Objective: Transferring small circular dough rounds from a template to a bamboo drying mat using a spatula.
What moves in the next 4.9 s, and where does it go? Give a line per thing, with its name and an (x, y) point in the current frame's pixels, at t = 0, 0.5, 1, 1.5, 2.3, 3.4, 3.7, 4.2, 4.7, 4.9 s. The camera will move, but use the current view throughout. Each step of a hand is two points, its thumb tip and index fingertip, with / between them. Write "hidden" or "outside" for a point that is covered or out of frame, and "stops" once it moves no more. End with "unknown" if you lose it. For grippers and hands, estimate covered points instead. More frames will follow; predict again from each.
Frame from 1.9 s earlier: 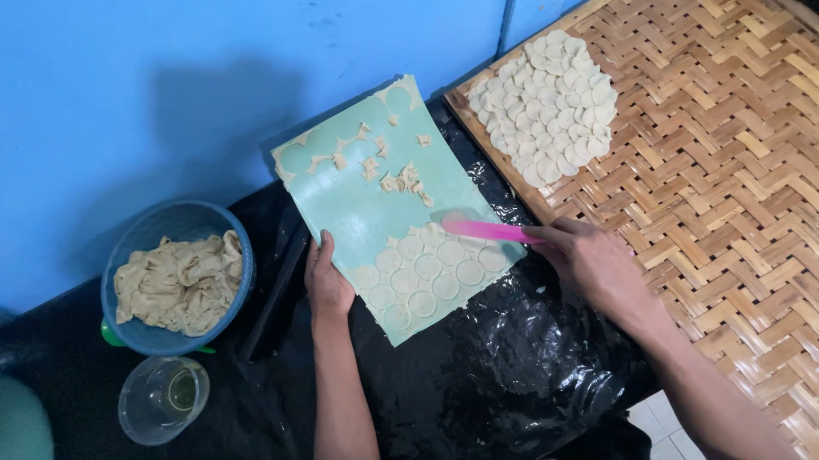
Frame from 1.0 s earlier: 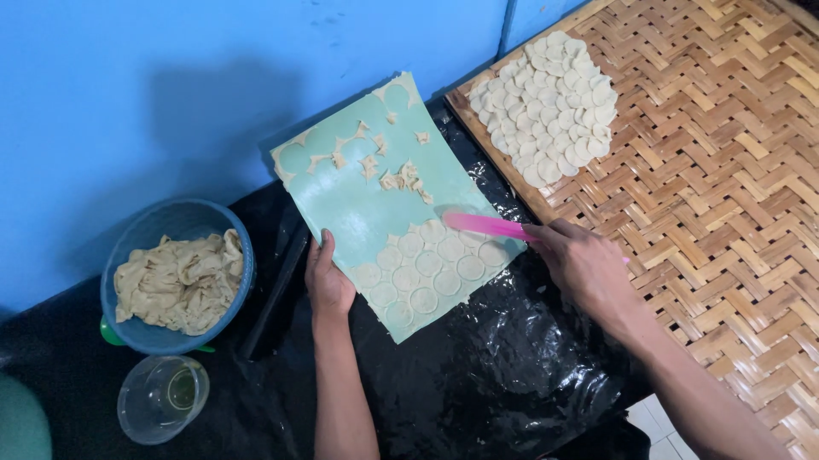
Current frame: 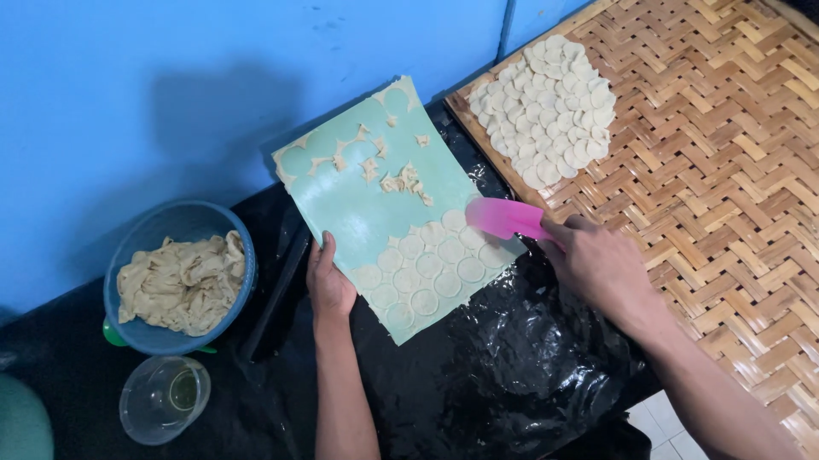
pink spatula: (514, 221) (513, 219) (514, 211) (503, 209) (492, 199) (438, 228) (405, 229) (389, 235) (401, 230) (404, 227)
small dough round: (454, 221) (454, 221) (454, 221) (454, 221) (448, 194) (389, 223) (355, 229) (339, 233) (351, 231) (355, 224)
left hand: (326, 235)/(331, 216) (326, 233)/(334, 214) (330, 233)/(339, 216) (323, 234)/(333, 216) (325, 237)/(334, 219) (327, 234)/(336, 214) (341, 241)/(338, 220) (331, 244)/(334, 217) (346, 244)/(336, 219) (346, 243)/(337, 219)
right hand: (543, 244)/(544, 221) (539, 244)/(543, 226) (541, 239)/(541, 220) (541, 226)/(534, 208) (532, 218)/(532, 208) (477, 250)/(478, 235) (431, 252)/(434, 236) (423, 259)/(421, 242) (427, 254)/(431, 235) (428, 251)/(433, 234)

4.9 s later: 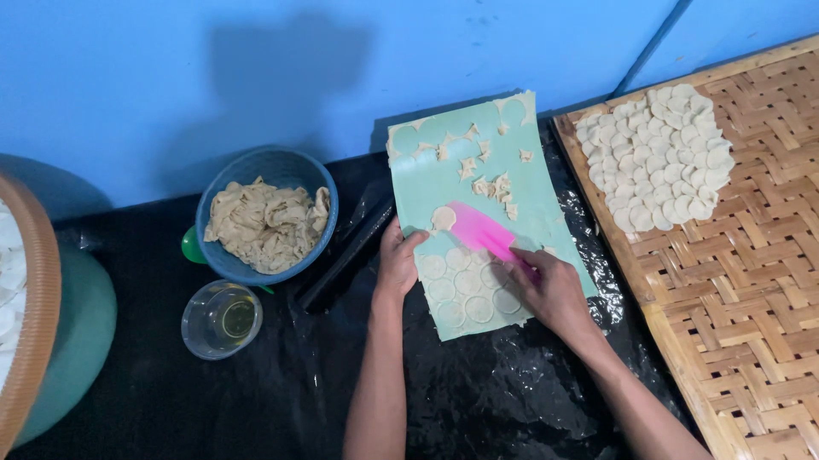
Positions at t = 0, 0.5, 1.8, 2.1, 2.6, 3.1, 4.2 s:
mint green template sheet: (488, 215) (486, 215) (483, 234) (484, 234) (490, 228) stops
pink spatula: (489, 235) (525, 226) (798, 254) (792, 236) (665, 272) (651, 317) (627, 309)
small dough round: (444, 218) (481, 201) (759, 211) (769, 204) (759, 203) stops
left hand: (426, 234)/(424, 208) (434, 231)/(427, 207) (425, 255)/(431, 220) (428, 256)/(432, 220) (425, 241)/(428, 214) (420, 229)/(430, 209) (409, 222)/(428, 208)
right hand: (507, 265)/(514, 250) (542, 267)/(549, 251) (796, 295)/(812, 284) (812, 291)/(818, 267) (711, 321)/(715, 299) (686, 361)/(689, 343) (679, 353)/(675, 330)

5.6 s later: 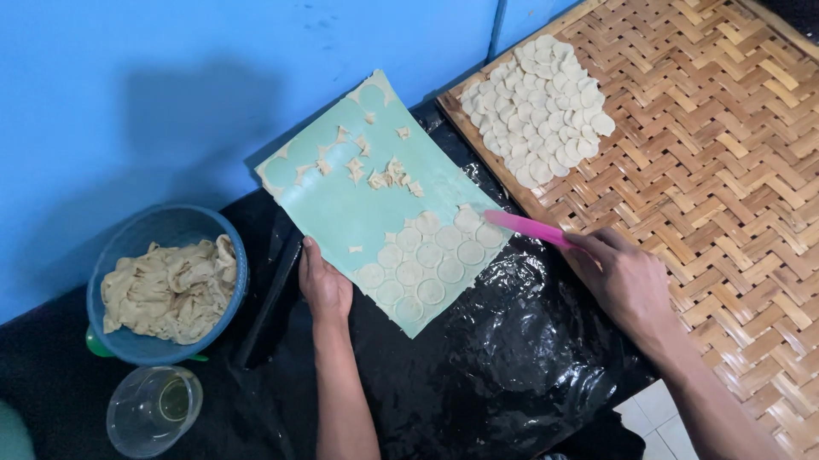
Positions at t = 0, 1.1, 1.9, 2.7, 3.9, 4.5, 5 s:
pink spatula: (529, 227) (475, 181) (552, 242) (530, 258) (662, 154) (528, 256) (515, 255)
small dough round: (490, 235) (490, 235) (490, 235) (483, 248) (600, 138) stops
right hand: (569, 256)/(568, 239) (508, 208)/(506, 194) (583, 269)/(590, 254) (574, 279)/(570, 278) (676, 193)/(683, 186) (563, 279)/(568, 267) (557, 270)/(557, 259)

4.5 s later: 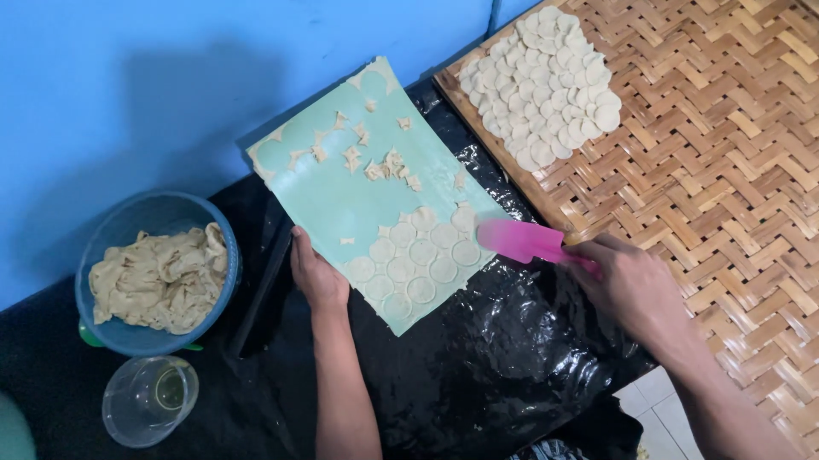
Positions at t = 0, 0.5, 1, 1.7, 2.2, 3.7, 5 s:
mint green template sheet: (381, 195) (382, 193) (383, 196) (386, 198) (384, 202) (455, 188) (457, 194)
pink spatula: (531, 243) (517, 241) (513, 248) (575, 190) (660, 131) (572, 228) (600, 175)
small dough round: (466, 253) (466, 253) (463, 249) (522, 173) (623, 102) (619, 110) (619, 110)
small dough round: (424, 218) (424, 218) (424, 218) (424, 218) (424, 218) (424, 218) (552, 149)
left hand: (294, 230)/(308, 208) (294, 228)/(305, 209) (294, 230)/(305, 209) (298, 230)/(311, 212) (300, 230)/(312, 210) (354, 201)/(378, 181) (361, 203)/(383, 183)
right hand: (567, 267)/(572, 254) (560, 258)/(560, 245) (553, 264)/(554, 256) (610, 227)/(606, 225) (682, 168)/(689, 168) (602, 269)/(609, 254) (626, 217)/(633, 206)

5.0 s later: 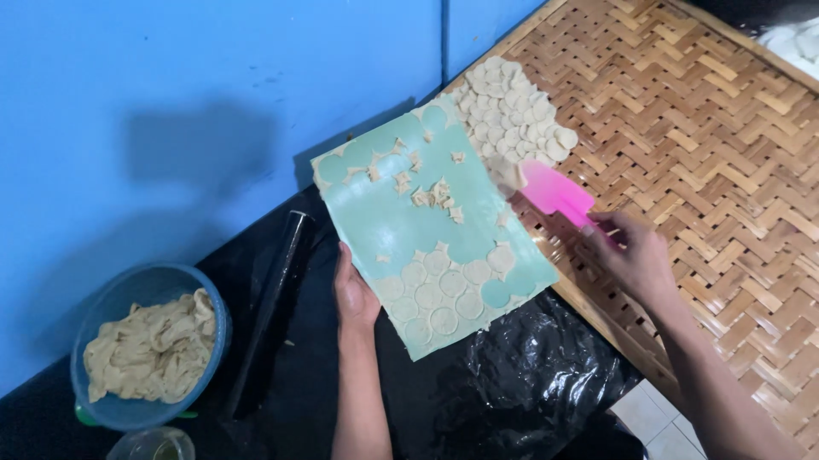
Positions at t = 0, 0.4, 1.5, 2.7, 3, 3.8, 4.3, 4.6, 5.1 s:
pink spatula: (561, 194) (606, 135) (564, 251) (550, 236) (559, 244) (551, 243) (511, 218) (519, 205) (565, 250)
small dough round: (512, 176) (566, 119) (573, 138) stops
right hand: (590, 230)/(595, 219) (627, 164)/(634, 152) (602, 282)/(605, 267) (598, 259)/(593, 242) (610, 264)/(604, 247) (602, 264)/(591, 245) (557, 241)/(551, 227) (550, 236)/(549, 216) (597, 273)/(608, 262)

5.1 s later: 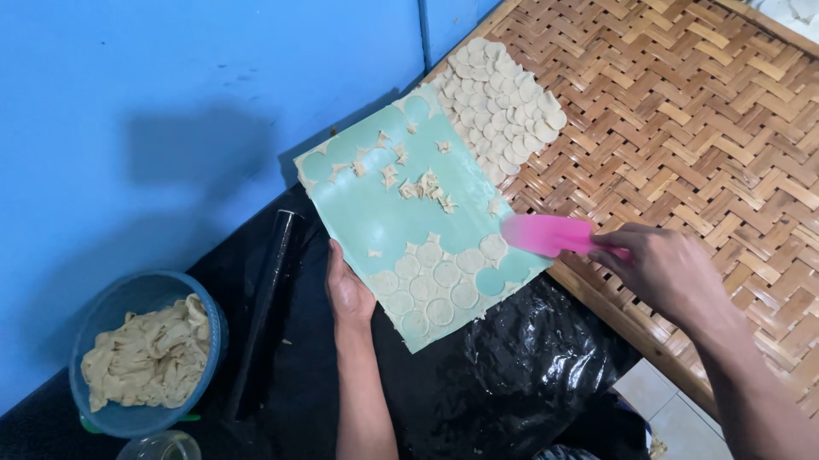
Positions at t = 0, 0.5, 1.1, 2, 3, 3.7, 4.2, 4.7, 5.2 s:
pink spatula: (557, 235) (532, 242) (543, 241) (453, 237) (522, 189) (567, 64) (558, 72) (572, 64) (525, 243)
small dough round: (493, 247) (486, 243) (482, 264) (479, 265) (530, 228) (562, 108) stops
right hand: (589, 256)/(601, 245) (569, 260)/(573, 253) (590, 270)/(579, 268) (495, 267)/(493, 255) (544, 228)/(542, 213) (568, 105)/(578, 94) (568, 106)/(578, 100) (577, 97)/(590, 99) (563, 266)/(565, 247)

